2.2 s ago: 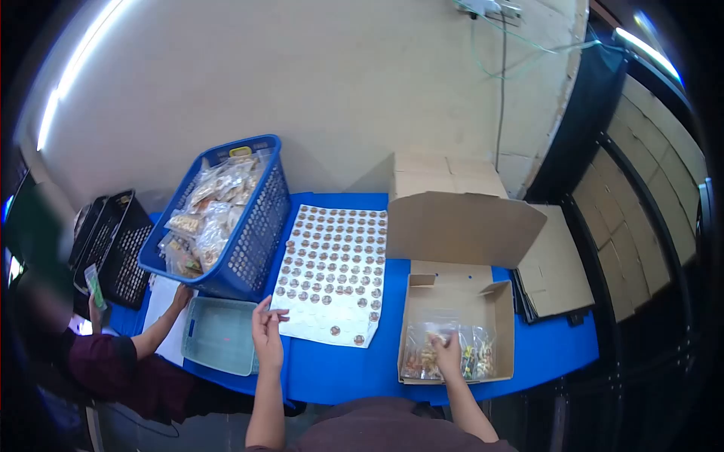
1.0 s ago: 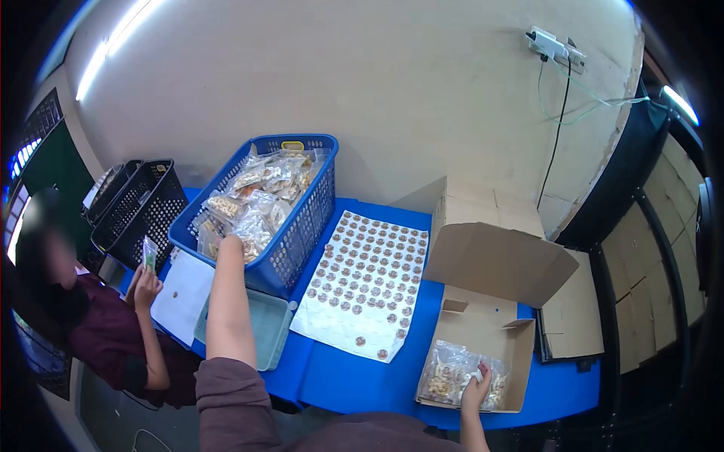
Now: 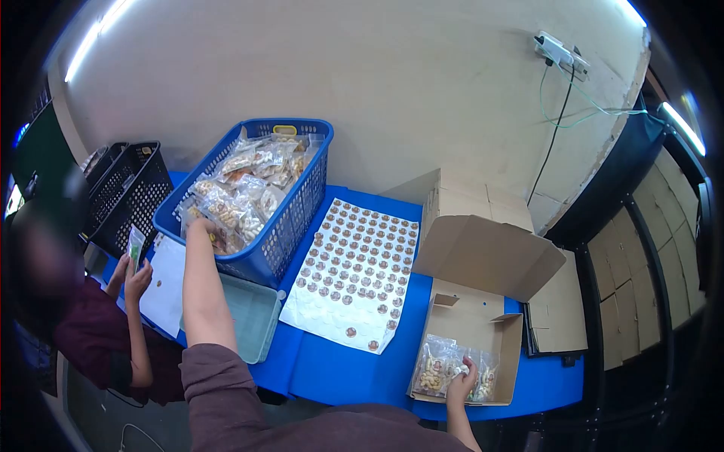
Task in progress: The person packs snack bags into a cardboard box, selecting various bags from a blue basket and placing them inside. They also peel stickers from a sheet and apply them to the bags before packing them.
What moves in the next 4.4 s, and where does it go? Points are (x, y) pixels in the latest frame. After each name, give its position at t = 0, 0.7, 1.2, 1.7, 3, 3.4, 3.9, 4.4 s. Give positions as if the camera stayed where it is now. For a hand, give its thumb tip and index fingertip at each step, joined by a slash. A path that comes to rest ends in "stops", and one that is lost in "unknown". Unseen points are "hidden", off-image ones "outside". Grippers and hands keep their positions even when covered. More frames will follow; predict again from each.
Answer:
clear bag of multicoloured sweets: hidden (177, 194) (433, 379) (420, 367) (490, 392) (495, 395) (479, 391) (486, 401)
left hand: (220, 232)/(219, 234) (179, 201)/(163, 192) (397, 372)/(433, 366) (415, 381)/(416, 359) (492, 386)/(487, 375) (492, 385)/(488, 379) (473, 385)/(467, 371) (481, 383)/(482, 376)
right hand: (461, 376)/(465, 360) (461, 377)/(462, 365) (489, 357)/(489, 337) (424, 365)/(418, 359) (495, 382)/(487, 379) (500, 389)/(492, 385) (489, 381)/(483, 379) (495, 371)/(487, 372)

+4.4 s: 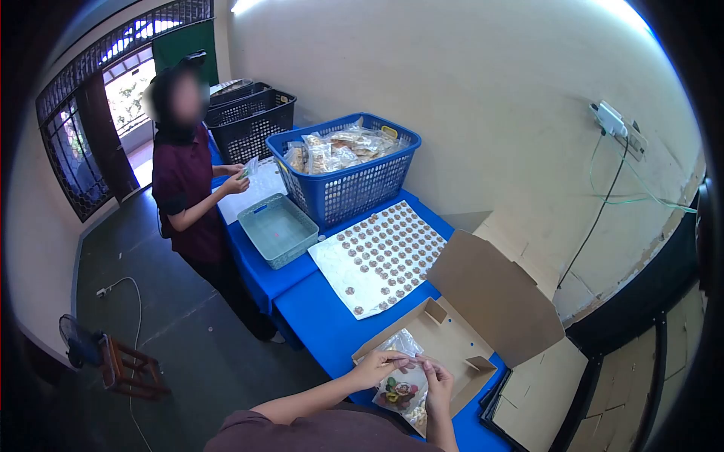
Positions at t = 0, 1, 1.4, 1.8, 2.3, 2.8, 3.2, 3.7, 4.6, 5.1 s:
clear bag of multicoloured sweets: (399, 388) (402, 360) (415, 346) (421, 354) (436, 351) (453, 363) (464, 390) (417, 374) (364, 307) hidden
left hand: (405, 363)/(412, 363) (400, 358)/(405, 358) (394, 352)/(399, 329) (418, 360)/(425, 347) (428, 358)/(434, 352) (422, 382)/(427, 365) (395, 379)/(405, 354) (389, 365)/(397, 344) (291, 136)/(297, 132) (301, 152)/(302, 151)
right hand: (425, 364)/(418, 362) (418, 362)/(411, 356) (432, 353)/(423, 342) (426, 354)/(428, 350) (463, 345)/(457, 337) (483, 361)/(471, 358) (471, 390)/(467, 385) (418, 385)/(425, 381) (384, 253)/(394, 245) (332, 160)/(330, 151)

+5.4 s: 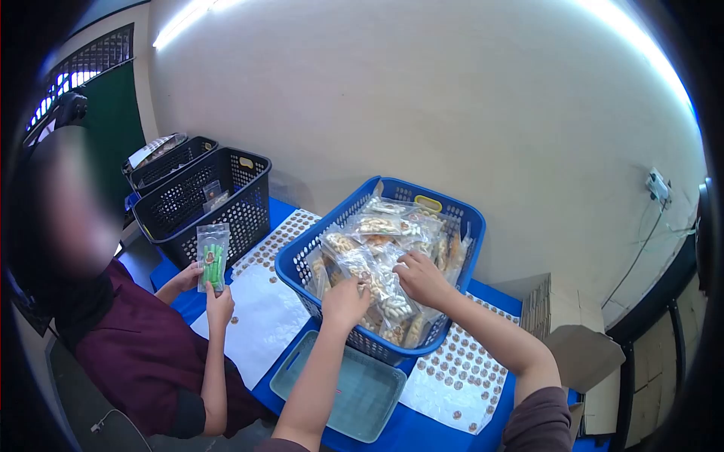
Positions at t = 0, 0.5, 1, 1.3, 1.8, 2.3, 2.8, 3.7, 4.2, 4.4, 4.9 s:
clear bag of orange ball snacks: (378, 241) (378, 241) (366, 225) (367, 233) (385, 209) (433, 271) (376, 284) (361, 277) (418, 320) (449, 325) (515, 388)
clear bag of tan snacks: hidden hidden hidden hidden (382, 221) (404, 290) (406, 335) (406, 335) hidden hidden hidden
left hand: (367, 289)/(359, 286) (366, 284)/(359, 282) (367, 280)/(362, 278) (367, 281)/(363, 279) (366, 280)/(359, 279) (362, 278)/(346, 259) (365, 277)/(358, 284) (354, 275)/(349, 287) (395, 318)/(401, 321) (417, 352)/(400, 327) (533, 400)/(527, 386)
right hand: (404, 277)/(399, 271) (392, 236)/(389, 228) (381, 236)/(379, 216) (387, 254)/(380, 231) (409, 221)/(405, 213) (445, 260)/(446, 273) (397, 280)/(393, 281) (431, 232)/(431, 225) (440, 328)/(428, 291) (469, 332)/(454, 316) (543, 404)/(556, 364)

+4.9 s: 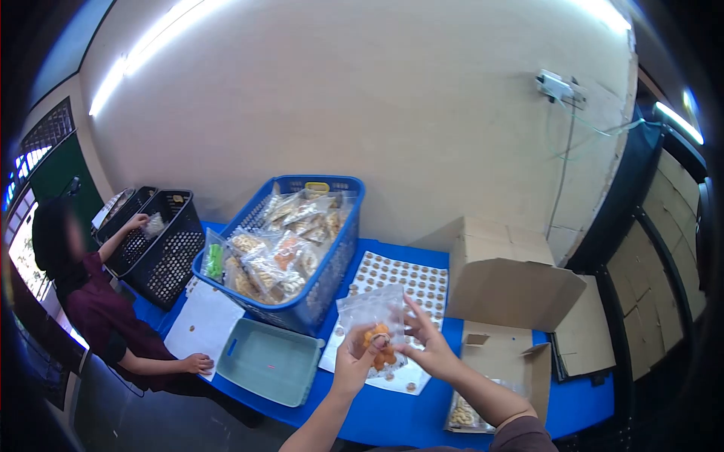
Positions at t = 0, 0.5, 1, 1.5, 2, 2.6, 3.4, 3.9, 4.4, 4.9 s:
clear bag of orange ball snacks: (374, 331) (498, 369) (502, 387) (522, 389) (516, 395) (501, 390) (503, 401) (504, 392) (499, 411) (502, 401)
left hand: (379, 340)/(378, 327) (505, 373)/(507, 366) (513, 378)/(516, 374) (539, 395)/(525, 367) (508, 383)/(508, 371) (526, 411)/(515, 383) (498, 403)/(504, 391) (519, 409)/(514, 388) (506, 401)/(511, 395) (513, 408)/(511, 394)
right hand: (395, 345)/(405, 299) (512, 377)/(502, 362) (526, 380)/(512, 373) (541, 375)/(535, 374) (547, 376)/(529, 374) (514, 397)/(517, 375) (536, 386)/(523, 389) (518, 398)/(533, 370) (521, 388)/(504, 393) (542, 370)/(521, 364)

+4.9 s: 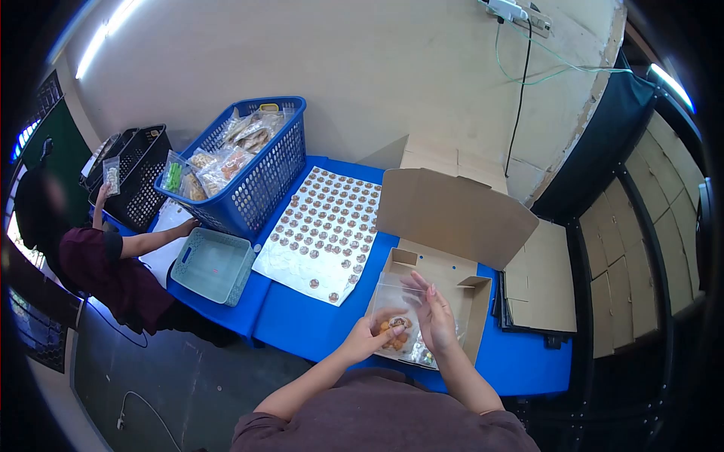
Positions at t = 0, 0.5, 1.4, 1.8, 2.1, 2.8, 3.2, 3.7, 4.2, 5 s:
clear bag of orange ball snacks: (396, 319) (458, 281) (427, 337) (422, 344) (415, 333) stops
clear bag of pale ring snacks: hidden hidden hidden hidden hidden (242, 170) (242, 170) (242, 170) (219, 153) (203, 161)
left hand: (401, 328)/(405, 313) (396, 320)/(403, 314) (399, 336)/(399, 318) (396, 344)/(402, 325) (372, 324)/(379, 297) (184, 194)/(187, 181) (179, 186)/(183, 186) stops
right hand: (433, 286)/(411, 274) (464, 279)/(458, 276) (429, 329)/(441, 319) (422, 338)/(454, 317) (437, 324)/(448, 315) (311, 260)/(320, 236) (202, 212)/(202, 197) (211, 202)/(218, 189) (219, 169)/(225, 149) (231, 203)/(234, 205)

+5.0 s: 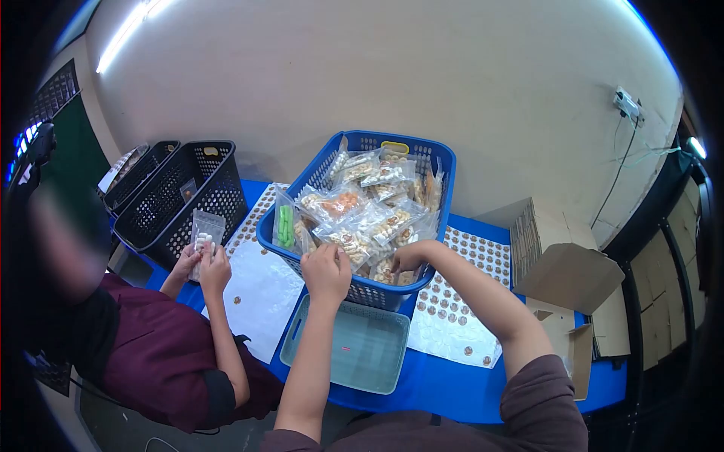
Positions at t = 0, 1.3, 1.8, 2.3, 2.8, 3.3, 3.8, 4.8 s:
clear bag of white oblong snacks: (405, 275) (481, 269) (544, 353) (506, 361) (520, 365) (512, 372) (520, 388) (506, 384)
open cardboard box with lid: (562, 324) (562, 324) (562, 324) (562, 324) (558, 329) (564, 338) (552, 321) (543, 326)
left hand: (340, 251)/(340, 255) (451, 320)/(458, 305) (520, 379)/(533, 364) (510, 365)/(502, 357) (517, 359)/(518, 358) (510, 363)/(510, 360) (524, 387)/(520, 381) (515, 375)/(506, 369)
right hand: (396, 275)/(391, 274) (495, 278)/(517, 240) (548, 376)/(587, 363) (567, 397)/(571, 390) (566, 391)/(575, 398) (581, 388)/(594, 390) (588, 295)/(601, 280) (571, 310)/(581, 296)

